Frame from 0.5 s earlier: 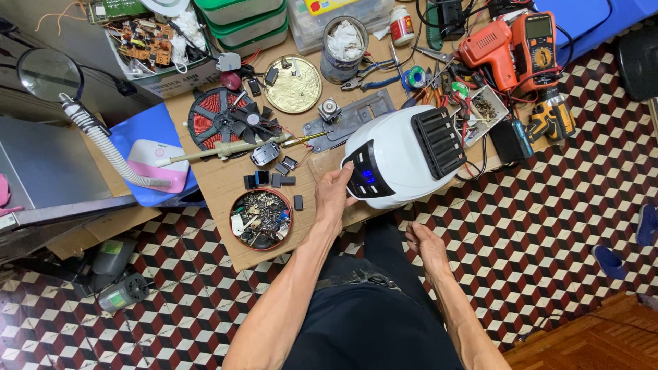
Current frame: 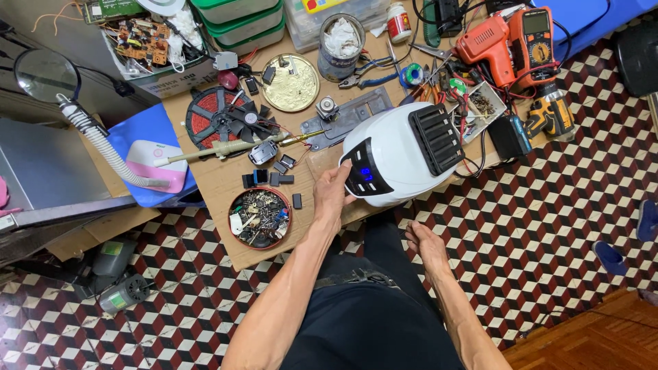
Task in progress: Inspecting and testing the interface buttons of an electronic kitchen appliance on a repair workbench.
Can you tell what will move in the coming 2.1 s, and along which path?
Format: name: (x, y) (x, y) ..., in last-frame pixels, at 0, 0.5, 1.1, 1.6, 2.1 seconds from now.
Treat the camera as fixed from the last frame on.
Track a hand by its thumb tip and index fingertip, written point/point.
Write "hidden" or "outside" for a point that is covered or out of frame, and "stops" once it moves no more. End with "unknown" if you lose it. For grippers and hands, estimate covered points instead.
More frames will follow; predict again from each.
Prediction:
white appliance with black grille and display: (401, 153) (401, 153) (389, 159) (386, 154) (403, 150)
left hand: (347, 162)/(349, 169) (340, 161)/(350, 172) (323, 166)/(332, 168) (338, 153)/(322, 145) (485, 222)/(486, 184)
right hand: (417, 223)/(411, 223) (416, 223)/(410, 224) (434, 208)/(428, 207) (442, 213)/(433, 211) (462, 237)/(453, 238)

